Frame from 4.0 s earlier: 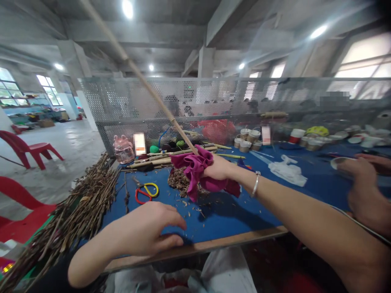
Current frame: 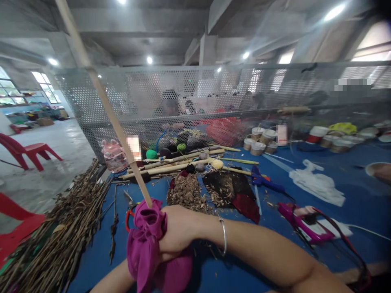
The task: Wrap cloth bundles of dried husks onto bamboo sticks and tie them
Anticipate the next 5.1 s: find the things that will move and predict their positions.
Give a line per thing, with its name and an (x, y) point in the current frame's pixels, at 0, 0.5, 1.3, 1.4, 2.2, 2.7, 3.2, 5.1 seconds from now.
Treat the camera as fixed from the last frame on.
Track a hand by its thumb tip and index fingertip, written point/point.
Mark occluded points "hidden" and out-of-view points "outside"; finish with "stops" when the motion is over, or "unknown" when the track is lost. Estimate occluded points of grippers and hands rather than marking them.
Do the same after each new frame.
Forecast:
magenta cloth bundle on bamboo stick: (153, 244) (149, 239) (141, 218) (140, 218) (143, 238) (142, 239) (138, 238) hidden
grey ball of string: (205, 155) (205, 155) (203, 153) (203, 154) (176, 203) (173, 222) (185, 214) (156, 249)
right hand: (150, 250)/(157, 244) (148, 246)/(158, 239) (201, 159)/(203, 155) (200, 158)/(203, 155) (183, 205)/(179, 190) (180, 221)/(176, 205) (187, 213)/(192, 202) (167, 235)/(166, 208)

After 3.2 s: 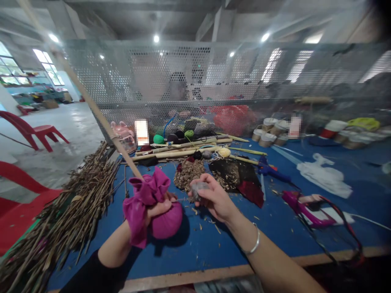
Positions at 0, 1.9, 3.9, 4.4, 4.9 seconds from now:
magenta cloth bundle on bamboo stick: (153, 208) hidden hidden hidden (143, 201)
grey ball of string: (199, 189) (200, 197) hidden (224, 132) (206, 133)
right hand: (198, 191)/(202, 182) (189, 199)/(186, 178) unknown

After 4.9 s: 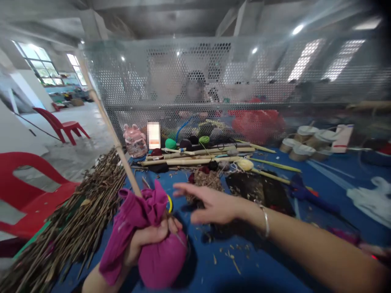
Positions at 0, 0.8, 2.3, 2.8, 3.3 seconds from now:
magenta cloth bundle on bamboo stick: (148, 232) outside hidden hidden (130, 236)
left hand: (167, 225)/(172, 225) (220, 283)/(225, 292) unknown
right hand: (192, 206)/(183, 188) (223, 189)/(216, 190) (224, 155)/(228, 154) (230, 155)/(232, 150) (218, 180)/(196, 159)

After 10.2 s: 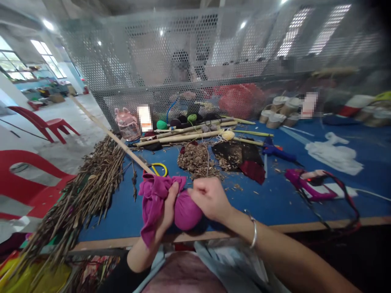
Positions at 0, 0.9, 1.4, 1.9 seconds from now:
blue hot glue gun: (275, 151) (275, 151) (271, 148) (278, 137)
right hand: (189, 191)/(203, 200) (183, 221)/(191, 230) (274, 153)/(273, 147) (264, 145)/(262, 154)

